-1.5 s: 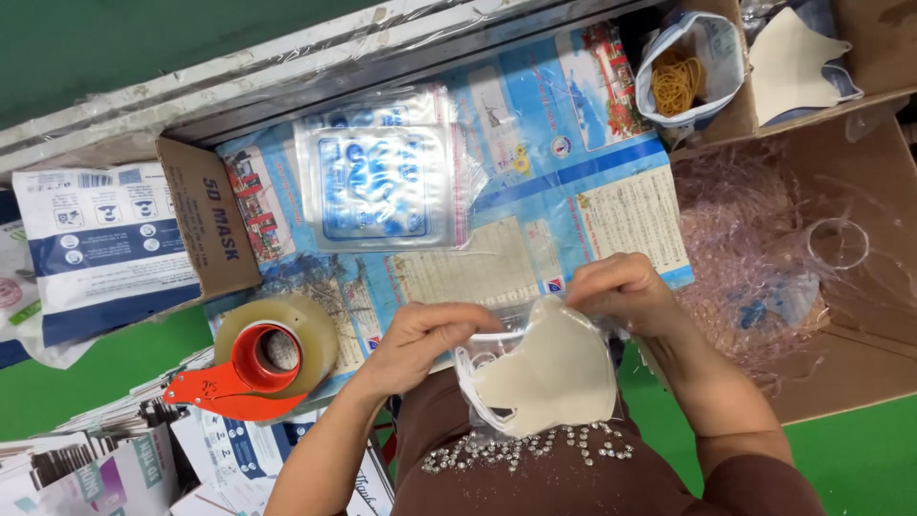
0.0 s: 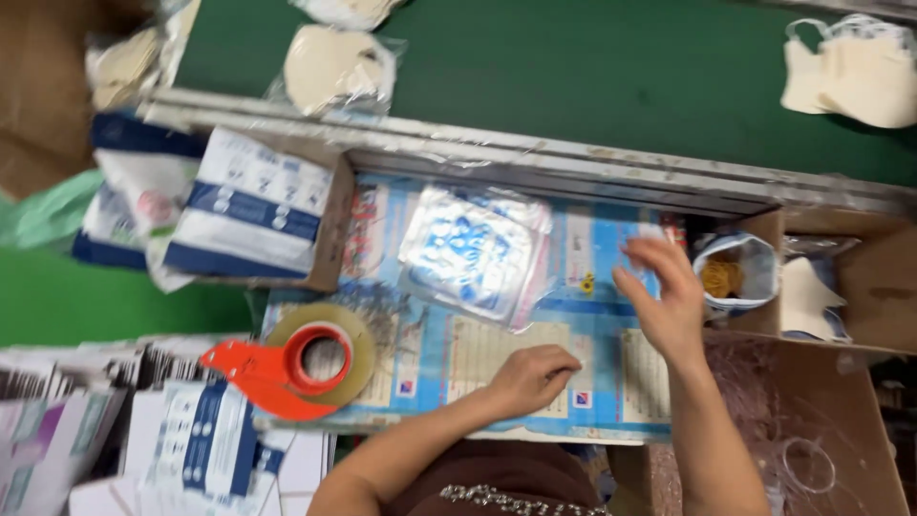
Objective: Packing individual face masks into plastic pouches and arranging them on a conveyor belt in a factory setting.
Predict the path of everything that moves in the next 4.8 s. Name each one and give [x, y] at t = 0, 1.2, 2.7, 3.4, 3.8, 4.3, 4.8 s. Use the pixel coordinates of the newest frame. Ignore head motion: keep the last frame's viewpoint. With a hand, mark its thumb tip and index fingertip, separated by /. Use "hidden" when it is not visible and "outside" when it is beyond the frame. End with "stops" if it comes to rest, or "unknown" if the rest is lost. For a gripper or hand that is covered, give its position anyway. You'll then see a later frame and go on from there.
stack of cream face masks: [853, 77] [769, 54] [539, 356] [560, 360] [544, 381] [588, 398] [570, 402]
left hand: [572, 375]/[577, 367] [581, 372]/[586, 369] [517, 405]/[518, 374] [516, 378]/[527, 364] [516, 406]/[535, 362] [545, 418]/[564, 381] [556, 407]/[570, 386]
right hand: [617, 275]/[626, 251] [713, 87]/[748, 65] [539, 398]/[563, 350] [552, 398]/[560, 359] [533, 393]/[543, 352] [554, 396]/[560, 360] [541, 414]/[541, 386]

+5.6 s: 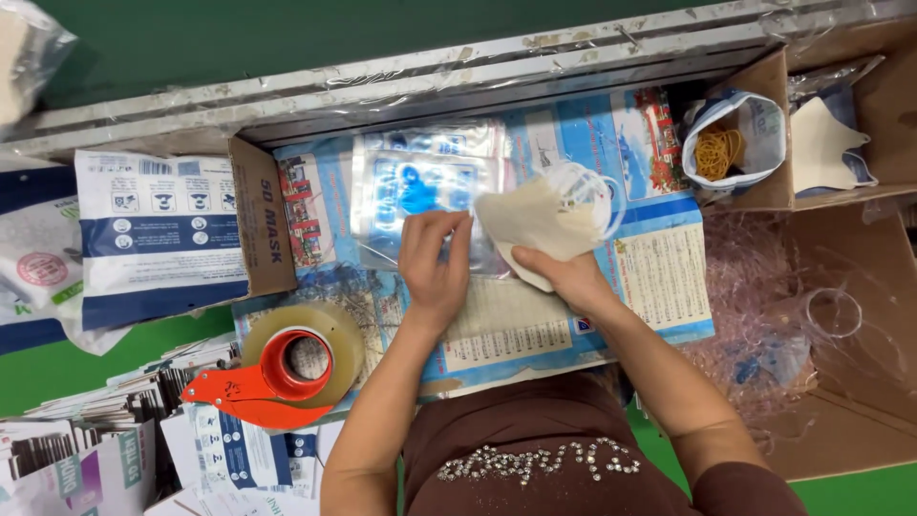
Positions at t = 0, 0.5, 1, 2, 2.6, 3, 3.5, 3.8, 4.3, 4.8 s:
stack of cream face masks: [545, 221] [564, 268] [542, 322] [535, 339] [542, 385] [552, 354] [589, 353] [586, 374] [573, 384] [500, 242]
clear plastic pouch: [427, 215] [448, 284] [533, 330] [531, 319] [533, 362] [546, 331] [586, 332] [584, 357] [570, 379] [502, 243]
thin pink adhesive backing strip: hidden hidden hidden hidden [514, 267] [783, 286] hidden hidden hidden hidden
left hand: [466, 221]/[462, 215] [509, 310]/[494, 281] [547, 381]/[546, 299] [509, 332]/[500, 305] [525, 337]/[505, 263] [515, 324]/[527, 282] [538, 315]/[558, 301] [528, 327]/[552, 305] [495, 375]/[503, 367] [425, 252]/[418, 237]
right hand: [521, 252]/[524, 225] [536, 293]/[539, 255] [538, 351]/[530, 317] [592, 298]/[615, 245] [526, 286]/[518, 256] outside/[897, 298] [686, 327]/[684, 296] [615, 324]/[609, 308] [638, 336]/[616, 332] [651, 227]/[653, 207]

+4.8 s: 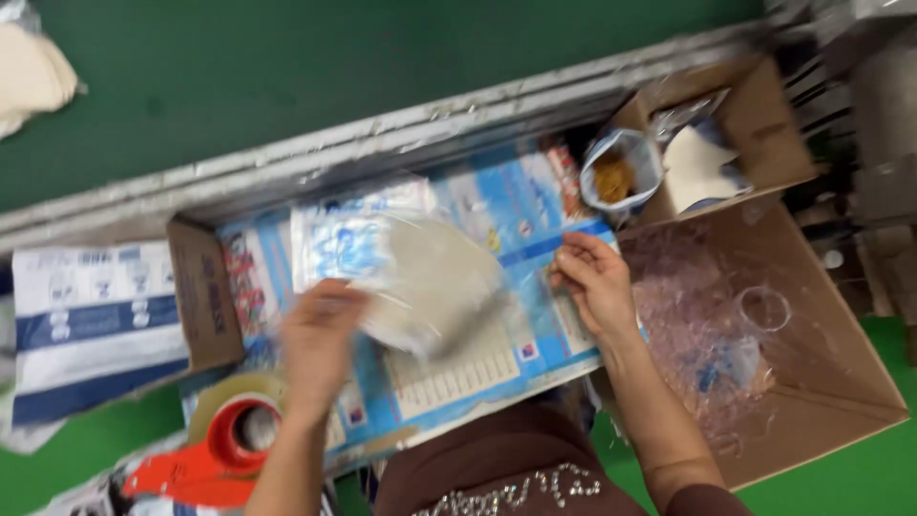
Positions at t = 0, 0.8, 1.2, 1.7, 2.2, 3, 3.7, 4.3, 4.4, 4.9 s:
stack of cream face masks: [430, 284] outside outside outside hidden hidden hidden hidden hidden hidden
clear plastic pouch: [430, 284] outside outside outside hidden hidden hidden hidden hidden hidden
stack of cream face masks: hidden outside outside [435, 271] [561, 302] [478, 355] [482, 215] [474, 262] [469, 276] [501, 340]
clear plastic pouch: hidden hidden hidden hidden hidden [367, 257] [364, 245] [362, 275] [376, 288] [478, 347]
left hand: [360, 302]/[352, 289] [502, 326]/[504, 318] [501, 322]/[504, 315] [432, 294]/[422, 268] [321, 338]/[420, 303] [473, 368]/[468, 325] [402, 246]/[386, 225] [390, 258]/[389, 251] [417, 278]/[417, 268] [470, 367]/[463, 341]
right hand: [563, 254]/[563, 236] outside outside [482, 322]/[468, 238] [533, 337]/[520, 297] [475, 351]/[470, 315] [463, 243]/[467, 226] [465, 283]/[468, 260] [459, 291]/[457, 266] [464, 361]/[454, 324]

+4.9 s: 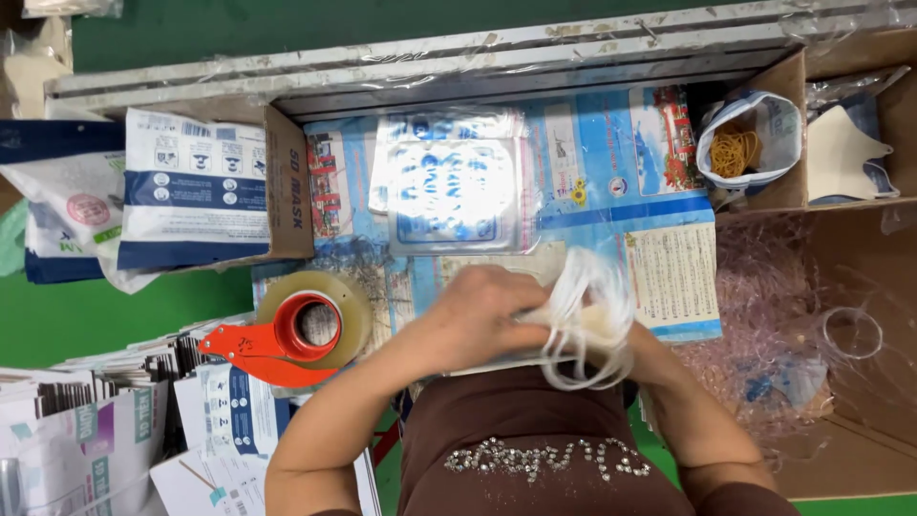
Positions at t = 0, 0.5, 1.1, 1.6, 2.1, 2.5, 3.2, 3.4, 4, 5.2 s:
stack of cream face masks: [585, 318] [567, 296] [562, 307] [570, 353] [581, 319] [627, 338] [593, 335] [596, 305] outside outside
clear plastic pouch: [552, 318] [559, 310] [563, 292] [565, 330] [582, 296] [634, 316] [595, 330] [596, 302] outside outside
left hand: [552, 339]/[548, 311] [567, 338]/[554, 299] [543, 295]/[535, 284] [555, 316]/[549, 240] [545, 281]/[560, 260] [576, 294]/[595, 273] [523, 327]/[523, 322] [533, 278]/[536, 272] [533, 220]/[544, 190] [612, 306]/[619, 299]
right hand: [536, 329]/[533, 290] [576, 329]/[558, 310] [617, 277]/[636, 261] [566, 258]/[567, 230] [794, 354]/[794, 360] [681, 326]/[680, 287] [637, 311]/[639, 296] [636, 251]/[643, 238] [612, 223]/[613, 212] [619, 233]/[622, 226]

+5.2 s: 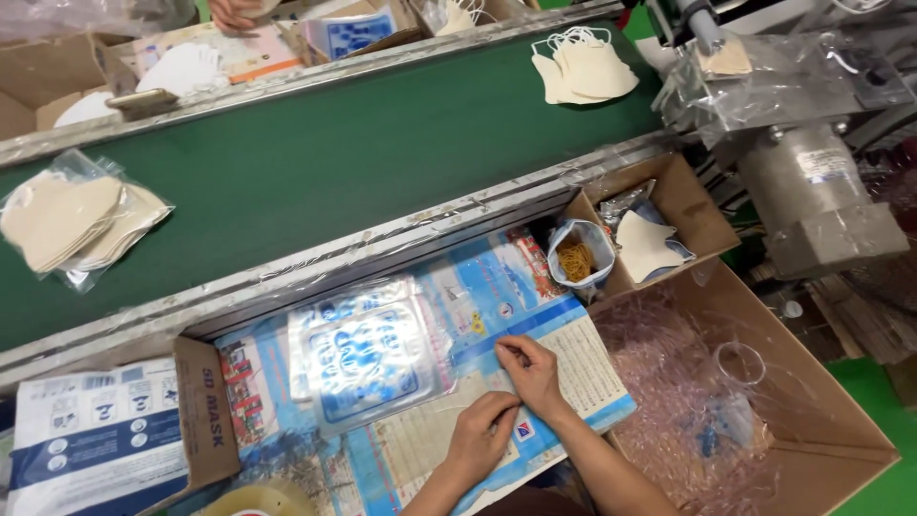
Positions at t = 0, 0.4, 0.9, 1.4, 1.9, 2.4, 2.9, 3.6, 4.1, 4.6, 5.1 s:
stack of cream face masks: [585, 70] [585, 70] [585, 70] [488, 86] [412, 258] [443, 415] [454, 397] [474, 460] [479, 452] [493, 406] [455, 338]
left hand: [515, 411]/[518, 402] [520, 423]/[519, 408] [518, 418]/[518, 407] [514, 411]/[513, 407] [426, 363]/[381, 318] [451, 436]/[432, 392] [401, 420]/[450, 414] [473, 465]/[462, 423] [466, 442]/[465, 414] [432, 406]/[430, 386] [390, 350]/[386, 347]
right hand: [499, 348]/[499, 342] [496, 350]/[497, 343] [460, 321]/[461, 298] [470, 122]/[495, 82] [467, 268]/[453, 238] [463, 445]/[445, 375] [486, 431]/[472, 394] [476, 462]/[459, 416] [478, 455]/[461, 429] [474, 405]/[465, 376] [448, 363]/[447, 337]

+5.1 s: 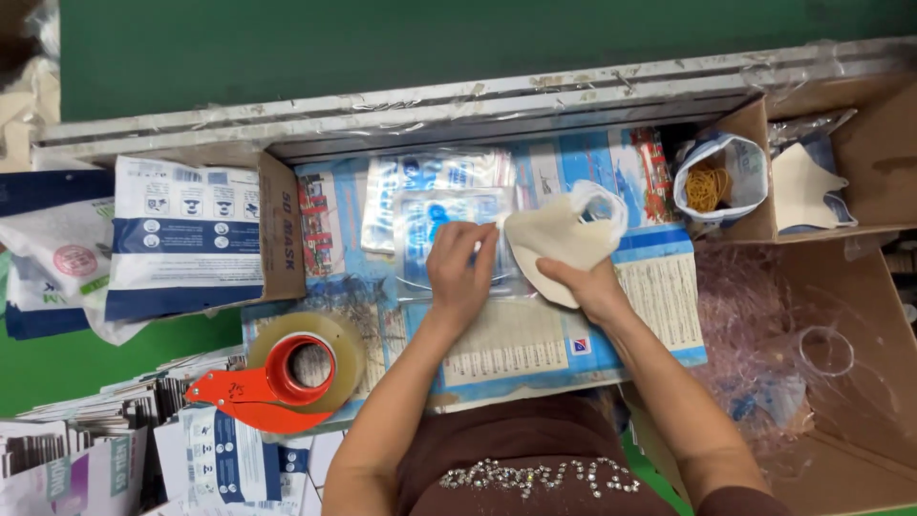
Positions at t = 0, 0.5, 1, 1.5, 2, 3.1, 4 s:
stack of cream face masks: [565, 241] [573, 285] [530, 334] [543, 321] [543, 344] [548, 333] [579, 386]
clear plastic pouch: [456, 244] [474, 306] [521, 348] [544, 319] [541, 328] [548, 313] [579, 383]
left hand: [490, 230]/[487, 226] [524, 310]/[515, 282] [545, 354]/[538, 291] [524, 319]/[524, 305] [516, 309]/[514, 296] [517, 314]/[531, 283] [512, 339]/[527, 343]
right hand: [542, 261]/[546, 231] [536, 317]/[542, 282] [547, 361]/[538, 341] [581, 299]/[593, 274] [585, 266]/[594, 251] [832, 298]/[821, 304] [622, 320]/[614, 319]

